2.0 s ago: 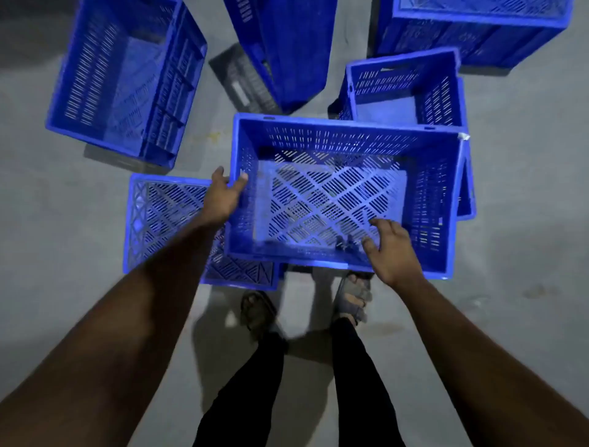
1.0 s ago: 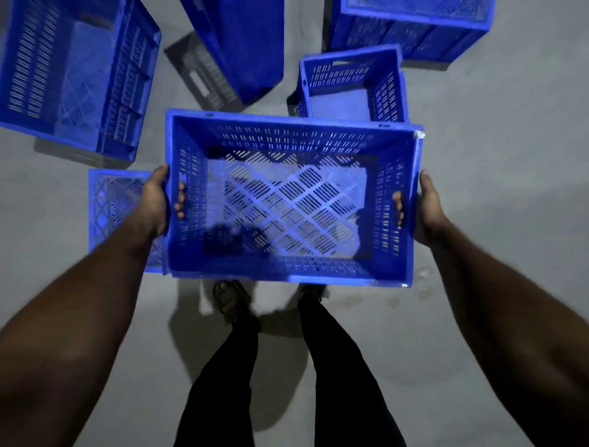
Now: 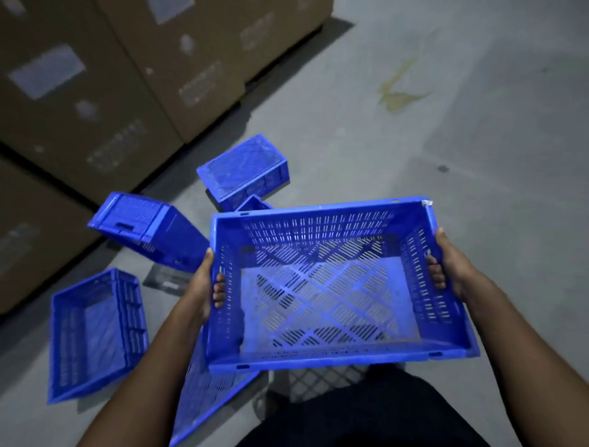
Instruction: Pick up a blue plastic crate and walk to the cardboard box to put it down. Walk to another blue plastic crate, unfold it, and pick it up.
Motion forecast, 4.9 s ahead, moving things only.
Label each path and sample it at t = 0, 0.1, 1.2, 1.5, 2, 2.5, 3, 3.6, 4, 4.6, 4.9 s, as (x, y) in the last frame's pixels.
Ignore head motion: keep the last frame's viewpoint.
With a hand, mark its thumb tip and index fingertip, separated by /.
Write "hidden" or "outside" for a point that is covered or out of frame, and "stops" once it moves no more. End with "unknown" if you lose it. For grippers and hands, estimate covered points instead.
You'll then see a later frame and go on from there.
blue perforated plastic crate: (329, 288) (361, 274) (438, 72) (412, 42) (350, 16) (310, 38) (295, 86) (292, 93) stops
left hand: (213, 249)/(217, 282) (249, 225)/(252, 256) (366, 37)/(368, 54) (347, 16)/(355, 30) (297, 12)/(308, 19) (274, 47)/(279, 46) (270, 95)/(273, 95) (282, 65)/(278, 70) (310, 27)/(301, 37) (399, 92)/(392, 112) (412, 156)/(407, 181)
right hand: (436, 228)/(436, 263) (475, 222)/(471, 256) (532, 16)/(528, 40) outside/(475, 9) outside (329, 2)/(330, 5) (310, 60)/(310, 61) (306, 44)/(305, 46) (319, 18)/(311, 25) (366, 78)/(350, 87) (372, 149)/(356, 161)

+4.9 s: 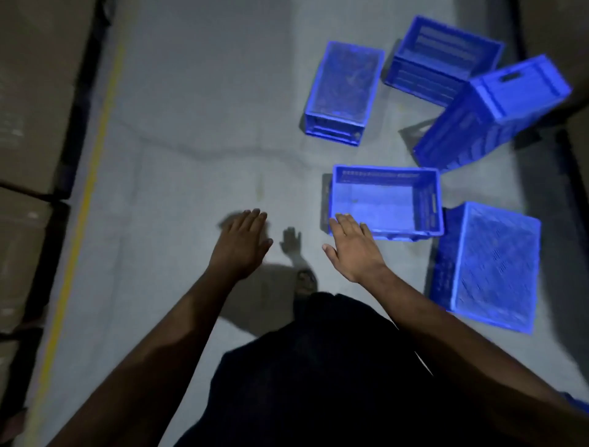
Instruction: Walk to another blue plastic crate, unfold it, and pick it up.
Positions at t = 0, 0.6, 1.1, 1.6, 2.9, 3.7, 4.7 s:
blue perforated plastic crate: (343, 90) (343, 90) (343, 90) (343, 90) (341, 95) (336, 67) (311, 64)
left hand: (269, 242)/(261, 219) (214, 44)/(216, 40) outside outside (370, 79)/(380, 83) (327, 46)/(330, 46) (315, 50)/(333, 57)
right hand: (327, 246)/(335, 221) (278, 62)/(292, 55) (313, 29)/(322, 40) (325, 14)/(336, 29) (364, 86)/(376, 90) (327, 51)/(333, 50) (320, 60)/(330, 68)

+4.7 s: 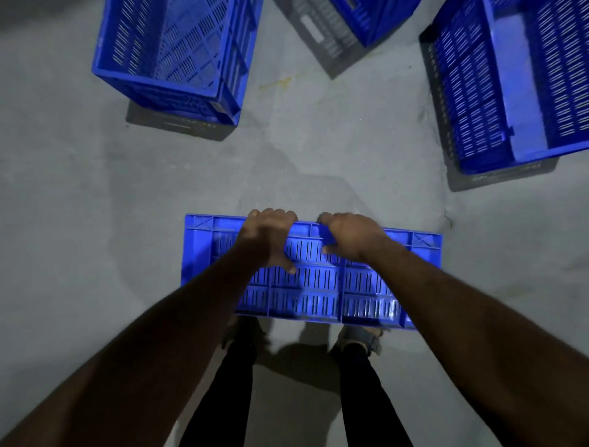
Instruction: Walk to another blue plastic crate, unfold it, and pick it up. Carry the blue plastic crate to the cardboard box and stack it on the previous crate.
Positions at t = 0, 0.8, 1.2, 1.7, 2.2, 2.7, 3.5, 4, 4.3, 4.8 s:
blue perforated plastic crate: (311, 272) (310, 199) (312, 201) (303, 208) (275, 320) hidden hidden hidden hidden hidden
left hand: (296, 272)/(292, 224) (281, 263)/(284, 258) (236, 210)/(221, 199) (193, 177)/(209, 199) outside unknown
right hand: (322, 252)/(324, 222) (325, 255)/(313, 245) (354, 215)/(370, 196) (402, 168)/(396, 195) outside unknown

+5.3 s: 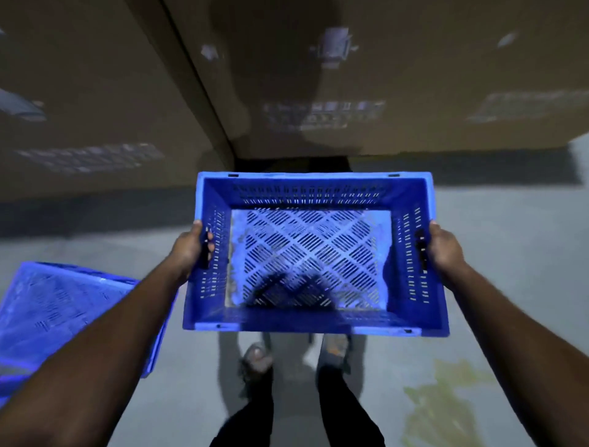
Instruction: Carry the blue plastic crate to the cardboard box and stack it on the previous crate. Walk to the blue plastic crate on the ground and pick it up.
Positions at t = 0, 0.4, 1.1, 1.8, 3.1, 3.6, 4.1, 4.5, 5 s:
blue perforated plastic crate: (315, 253) (301, 235) (303, 223) (299, 226) (306, 236) (306, 236) (306, 236) hidden hidden
left hand: (198, 218)/(210, 238) (216, 225)/(223, 233) (271, 288)/(255, 259) (266, 291)/(241, 266) (266, 316)/(248, 292) outside outside unknown
right hand: (432, 218)/(416, 241) (379, 202)/(374, 218) (327, 286)/(332, 260) (326, 282)/(333, 258) (331, 303)/(342, 278) outside outside unknown

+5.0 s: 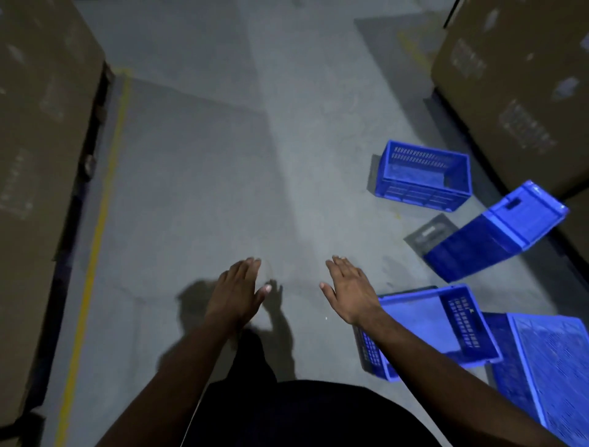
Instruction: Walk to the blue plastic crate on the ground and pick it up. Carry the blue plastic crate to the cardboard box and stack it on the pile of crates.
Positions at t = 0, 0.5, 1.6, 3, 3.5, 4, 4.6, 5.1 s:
blue perforated plastic crate: (424, 176) (424, 176) (424, 176) (385, 197) (379, 205) (390, 175) (372, 136) (347, 241)
left hand: (268, 286)/(256, 264) (302, 132)/(306, 125) (397, 124)/(405, 128) (384, 173)/(390, 179) (426, 177)/(418, 178) (455, 149)/(440, 152) (490, 93)/(462, 96) (502, 240)/(479, 219)
right hand: (325, 283)/(331, 262) (337, 154)/(351, 158) (400, 121)/(402, 134) (366, 203)/(367, 204) (363, 216)/(363, 211) (370, 186)/(366, 183) (297, 107)/(310, 111) (237, 215)/(246, 199)

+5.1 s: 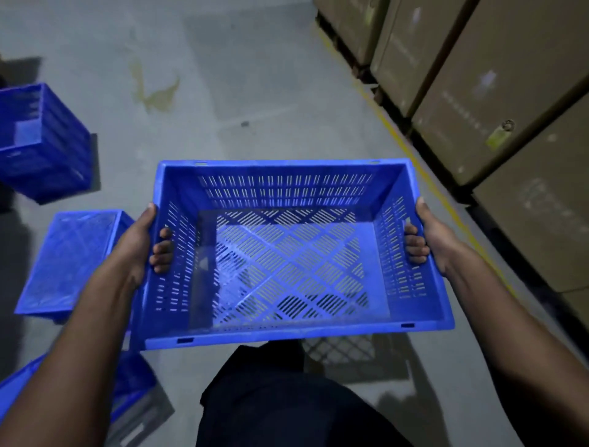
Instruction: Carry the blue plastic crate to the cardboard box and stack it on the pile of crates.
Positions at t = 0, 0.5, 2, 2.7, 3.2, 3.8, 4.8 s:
blue perforated plastic crate: (290, 255) (272, 97) (27, 8) outside outside outside outside
left hand: (157, 203)/(163, 237) (176, 54)/(182, 80) outside outside outside outside (3, 98)/outside
right hand: (416, 198)/(415, 234) (354, 39)/(355, 68) outside outside outside (0, 67)/outside (6, 74)/outside

